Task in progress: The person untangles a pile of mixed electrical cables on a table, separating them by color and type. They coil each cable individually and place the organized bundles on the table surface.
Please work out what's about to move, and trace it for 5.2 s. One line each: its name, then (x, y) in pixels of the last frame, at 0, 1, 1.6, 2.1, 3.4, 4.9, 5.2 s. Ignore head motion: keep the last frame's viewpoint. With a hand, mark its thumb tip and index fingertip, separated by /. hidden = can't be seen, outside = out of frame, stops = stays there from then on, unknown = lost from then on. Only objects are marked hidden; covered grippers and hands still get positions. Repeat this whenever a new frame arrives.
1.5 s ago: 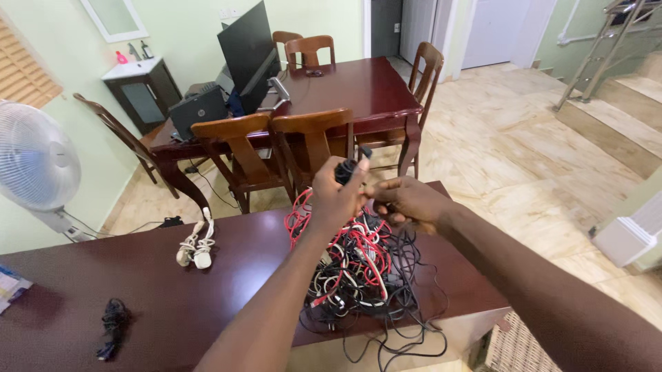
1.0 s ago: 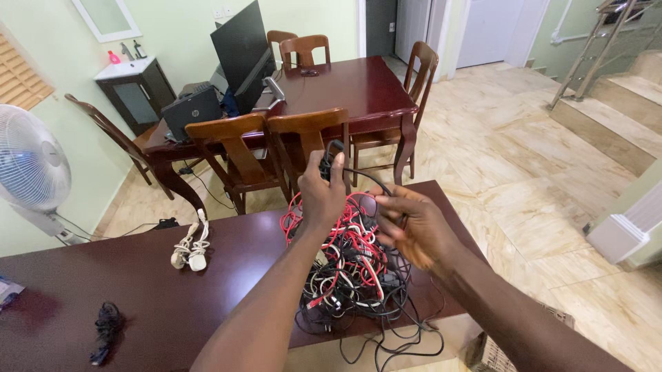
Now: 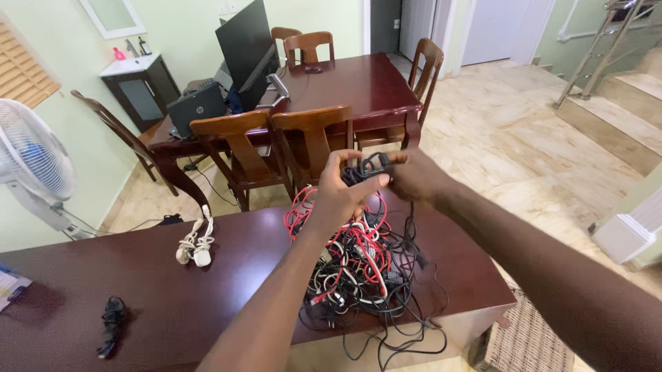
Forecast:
black power cable: (362, 170) (348, 176) (355, 184) (342, 202) (359, 229) (338, 205) (349, 209)
left hand: (379, 177)/(362, 165) (343, 159)/(343, 183) (340, 170)/(357, 176) (349, 196)/(341, 197) (366, 222)/(364, 215) (330, 194)/(330, 204) (352, 201)/(364, 212)
right hand: (377, 168)/(371, 177) (370, 210)/(378, 206) (373, 186)/(369, 204) (373, 233)/(374, 245) (368, 234)/(364, 234) (383, 236)/(373, 227) (361, 172)/(364, 168)

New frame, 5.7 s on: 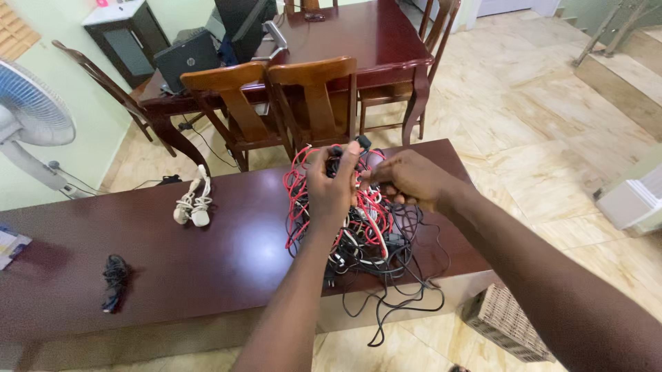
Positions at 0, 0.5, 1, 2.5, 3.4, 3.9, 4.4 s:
black power cable: (343, 160) (357, 164) (363, 170) (359, 170) (356, 171) (355, 168) (359, 164)
left hand: (341, 144)/(351, 155) (354, 163)/(354, 170) (349, 166)/(361, 163) (362, 172)/(364, 163) (359, 171)/(360, 163) (358, 164)/(360, 158) (364, 153)/(363, 152)
right hand: (369, 177)/(365, 188) (385, 169)/(383, 158) (374, 160)/(386, 148) (372, 172)/(371, 153) (375, 173)/(367, 153) (375, 163)/(372, 152) (377, 156)/(377, 137)

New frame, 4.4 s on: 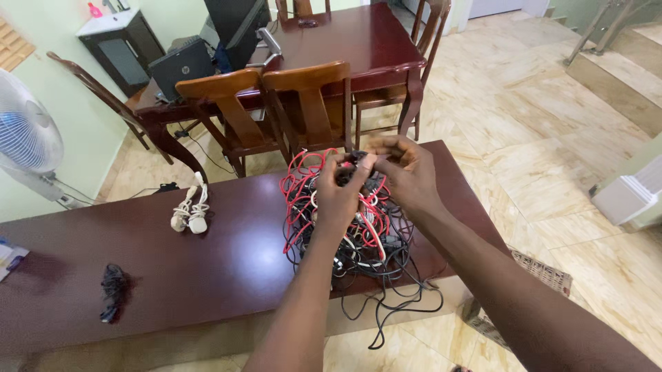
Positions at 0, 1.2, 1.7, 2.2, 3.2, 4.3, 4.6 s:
black power cable: (354, 168) (357, 175) (371, 169) (369, 161) (343, 163) (142, 294) (134, 301)
left hand: (358, 157)/(357, 156) (354, 165)/(353, 170) (344, 154)/(378, 170) (353, 156)/(379, 184) (301, 162)/(349, 163) (145, 320)/(134, 310) (134, 322)/(124, 320)
right hand: (372, 160)/(371, 141) (368, 151)/(366, 156) (360, 136)/(359, 133) (355, 105)/(351, 127) (379, 112)/(341, 136) (137, 265)/(141, 271) (133, 276)/(146, 269)

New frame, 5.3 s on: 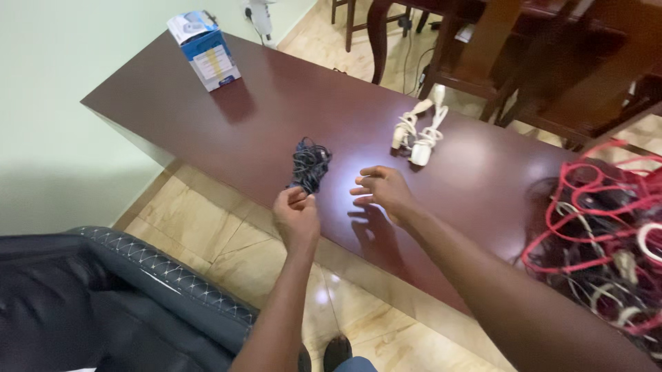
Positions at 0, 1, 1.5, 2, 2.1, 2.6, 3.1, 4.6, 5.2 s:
white power cable with plug: (647, 238) (647, 238) (647, 238) (612, 241) (611, 235) (640, 224) outside outside outside
left hand: (309, 195)/(299, 190) outside outside (630, 245)/(614, 241) (632, 244)/(612, 235) outside outside outside outside
right hand: (360, 178)/(360, 173) outside outside outside outside outside outside outside outside

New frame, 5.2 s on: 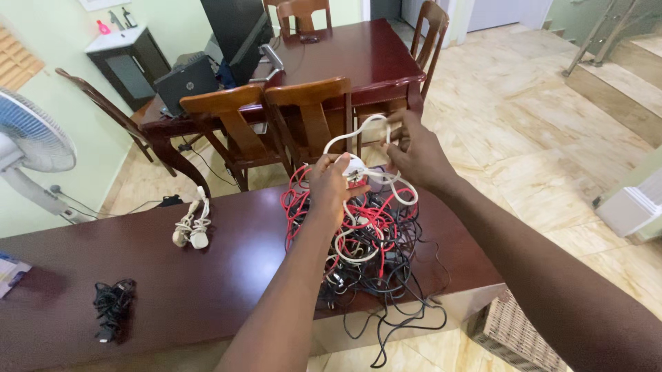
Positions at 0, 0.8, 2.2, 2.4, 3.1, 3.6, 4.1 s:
white power cable with plug: (370, 165) (374, 162) (372, 166) (370, 169) (360, 173) (351, 161) (357, 162)
left hand: (347, 155)/(349, 159) (360, 154)/(352, 153) (359, 154)/(369, 148) (352, 155)/(362, 156) (334, 149)/(336, 153) (316, 160)/(325, 162) (342, 190)/(328, 174)
right hand: (388, 148)/(391, 126) (372, 160)/(380, 155) (376, 152)/(379, 167) (378, 158)/(379, 167) (382, 178)/(375, 155) (401, 152)/(385, 152) (401, 135)/(389, 144)

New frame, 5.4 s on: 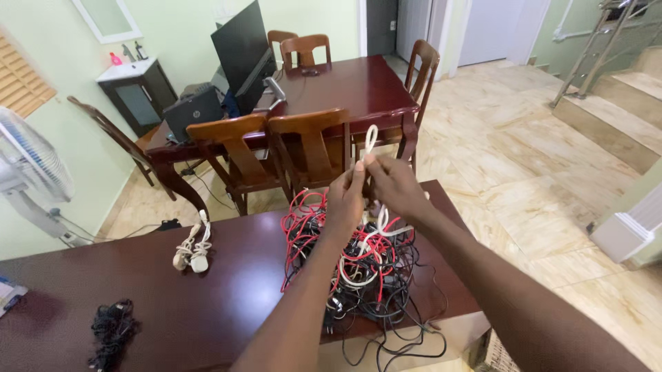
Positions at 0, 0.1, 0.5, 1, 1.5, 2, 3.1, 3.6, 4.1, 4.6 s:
white power cable with plug: (372, 191) (371, 191) (352, 193) (368, 188) (352, 189) (344, 186) (342, 215) (350, 218) (354, 214) (364, 206)
left hand: (361, 163)/(373, 176) (364, 163)/(372, 182) (348, 165)/(358, 179) (377, 174)/(376, 170) (351, 166)/(362, 174) (347, 160)/(356, 172) (329, 172)/(338, 178) (336, 180)/(346, 183) (336, 171)/(344, 171) (358, 197)/(353, 210)
right hand: (365, 156)/(365, 174) (363, 173)/(364, 180) (357, 184)/(369, 188) (359, 124)/(360, 129) (357, 149)/(356, 182) (366, 211)/(364, 205) (385, 278)/(375, 245) (373, 252)/(364, 256) (395, 254)/(392, 264) (393, 194)/(390, 184)

